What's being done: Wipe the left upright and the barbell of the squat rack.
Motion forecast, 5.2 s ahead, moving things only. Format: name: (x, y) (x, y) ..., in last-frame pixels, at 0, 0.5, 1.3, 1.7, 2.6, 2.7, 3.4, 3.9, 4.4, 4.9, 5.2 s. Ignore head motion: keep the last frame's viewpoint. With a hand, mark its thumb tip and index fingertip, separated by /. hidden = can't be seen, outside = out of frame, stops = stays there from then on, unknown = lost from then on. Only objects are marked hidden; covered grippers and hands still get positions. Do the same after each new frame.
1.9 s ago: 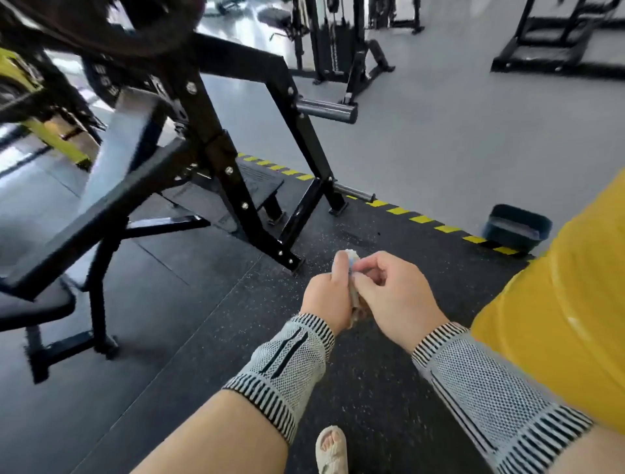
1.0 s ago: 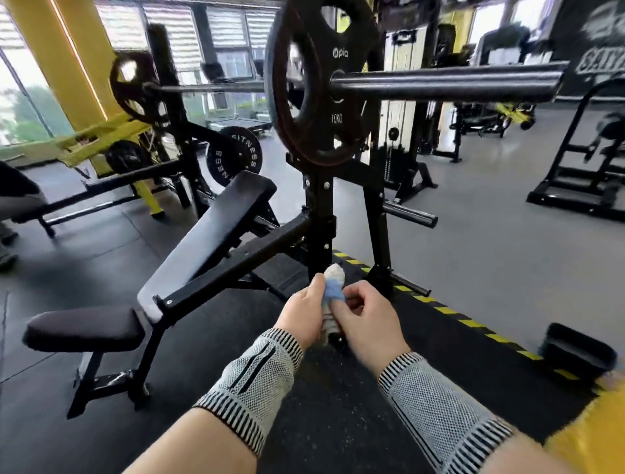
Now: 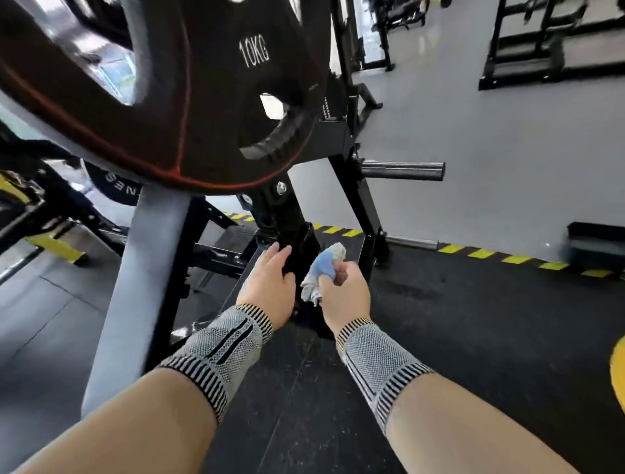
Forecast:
white and blue cleaning cloth: (320, 271) (289, 214) (292, 203) (285, 227) (184, 305) (187, 293) (180, 288) (208, 262) (263, 210) (263, 157) (255, 157)
left hand: (287, 269)/(286, 242) (262, 241)/(264, 213) (256, 230)/(261, 200) (262, 250)/(266, 224) (171, 293)/(193, 293) (174, 281)/(197, 281) (176, 279)/(194, 279) (179, 205)/(193, 201) (212, 162)/(249, 174) (196, 144)/(222, 152) (190, 149)/(230, 157)
right hand: (326, 273)/(328, 269) (291, 219)/(287, 211) (294, 207)/(290, 197) (288, 230)/(285, 220) (189, 305)/(172, 300) (192, 291)/(178, 284) (177, 285)/(171, 278) (219, 258)/(212, 247) (269, 209)/(268, 201) (261, 171)/(259, 159) (258, 176)/(243, 167)

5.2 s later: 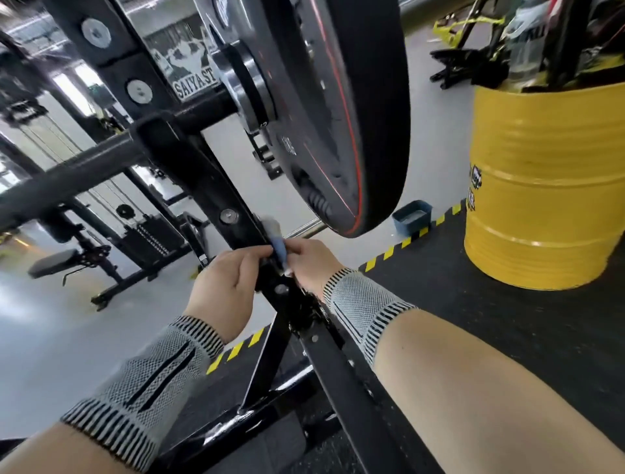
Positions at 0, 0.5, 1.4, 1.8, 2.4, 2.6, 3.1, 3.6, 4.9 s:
white and blue cleaning cloth: (276, 244) (263, 219) (233, 171) (232, 174) outside (108, 13) outside outside outside
left hand: (252, 252)/(275, 247) (250, 250)/(260, 234) (213, 228)/(218, 190) (200, 226)/(207, 187) (38, 64)/outside (46, 27)/outside (56, 51)/outside (17, 16)/outside outside
right hand: (287, 259)/(269, 261) (274, 245)/(258, 242) (235, 178)/(217, 176) (242, 184)/(227, 193) (160, 21)/(131, 40) (116, 26)/(104, 39) outside outside outside

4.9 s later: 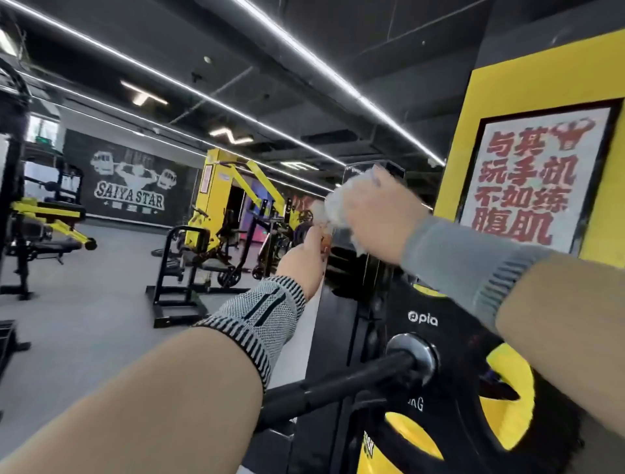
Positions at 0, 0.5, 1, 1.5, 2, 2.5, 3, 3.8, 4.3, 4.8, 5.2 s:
white and blue cleaning cloth: (340, 202) (339, 259) (339, 317) (401, 356) (384, 431) outside outside outside outside outside outside
left hand: (320, 230)/(321, 247) (309, 253)/(313, 260) (330, 268)/(324, 291) (373, 338)/(365, 342) (357, 440)/(371, 432) (326, 469)/outside outside outside outside outside outside

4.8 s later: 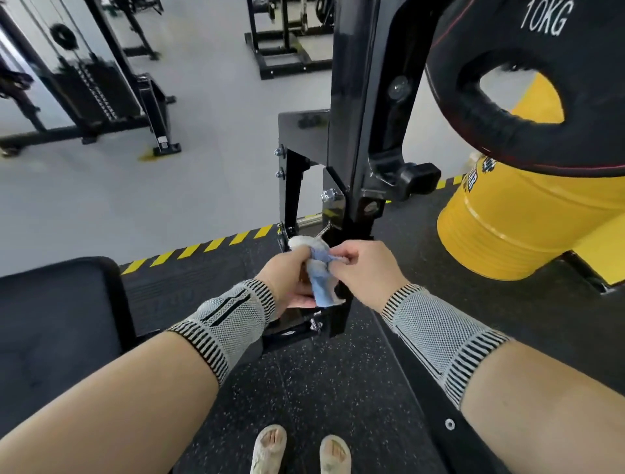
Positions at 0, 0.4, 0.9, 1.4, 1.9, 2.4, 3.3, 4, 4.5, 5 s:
white and blue cleaning cloth: (319, 268) (295, 235) (287, 260) (309, 262) (278, 285) (285, 290) (330, 240) (333, 287) (330, 340) (341, 305)
left hand: (315, 257)/(328, 264) (291, 241)/(283, 228) (282, 268)/(278, 268) (242, 279)/(257, 263) (214, 305)/(232, 285) (238, 295)/(261, 276) (328, 241)/(328, 231) (326, 284)/(328, 287) (323, 333)/(327, 338) (306, 348)/(313, 333)
right hand: (328, 261)/(323, 260) (347, 259)/(338, 262) (328, 284)/(318, 279) (314, 256)/(320, 256) (277, 288)/(276, 282) (283, 292)/(285, 291) (332, 295)/(325, 284) (350, 323)/(344, 308) (324, 344)/(324, 341) (346, 306)/(347, 301)

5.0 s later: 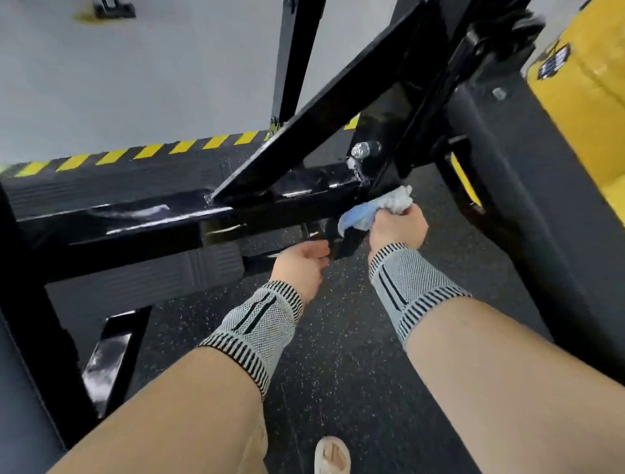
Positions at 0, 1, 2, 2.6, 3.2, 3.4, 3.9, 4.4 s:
white and blue cleaning cloth: (375, 208) (334, 222) (337, 229) (341, 228) (323, 247) (337, 229) (329, 232) (315, 242)
left hand: (317, 266)/(326, 247) (319, 215)/(318, 217) (333, 231)/(339, 218) (336, 230)/(341, 213) (322, 249)/(326, 238) (334, 234)/(336, 217) (328, 242)/(325, 221) (316, 247)/(325, 256)
right hand: (382, 211)/(386, 203) (355, 248)/(353, 241) (361, 250)/(354, 238) (353, 265)/(352, 242) (346, 269)/(341, 249) (344, 265)/(339, 247) (332, 253)/(332, 234) (320, 259)/(326, 242)

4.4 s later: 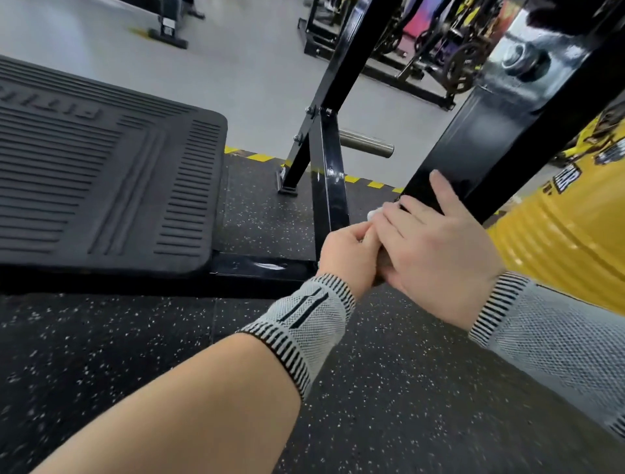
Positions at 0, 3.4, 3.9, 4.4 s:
white and blue cleaning cloth: (375, 214) (306, 317) stops
left hand: (376, 225)/(389, 247) (298, 314)/(290, 301) (306, 311)/(295, 301) (299, 313)/(299, 305)
right hand: (387, 242)/(398, 219) (323, 337)/(315, 325) (317, 342)/(309, 328) (323, 334)/(318, 321)

